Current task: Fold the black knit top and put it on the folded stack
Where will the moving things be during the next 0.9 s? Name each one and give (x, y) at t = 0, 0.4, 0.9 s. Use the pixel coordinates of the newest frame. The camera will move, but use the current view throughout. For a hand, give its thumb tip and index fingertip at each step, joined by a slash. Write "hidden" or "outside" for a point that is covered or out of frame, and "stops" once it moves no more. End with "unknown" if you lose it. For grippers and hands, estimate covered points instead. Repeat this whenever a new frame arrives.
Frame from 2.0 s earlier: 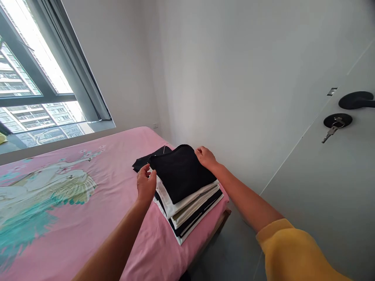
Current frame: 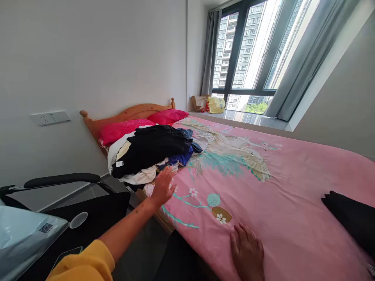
left hand: (174, 185)/(176, 174) (181, 146)/(177, 143) (199, 166)/(199, 168)

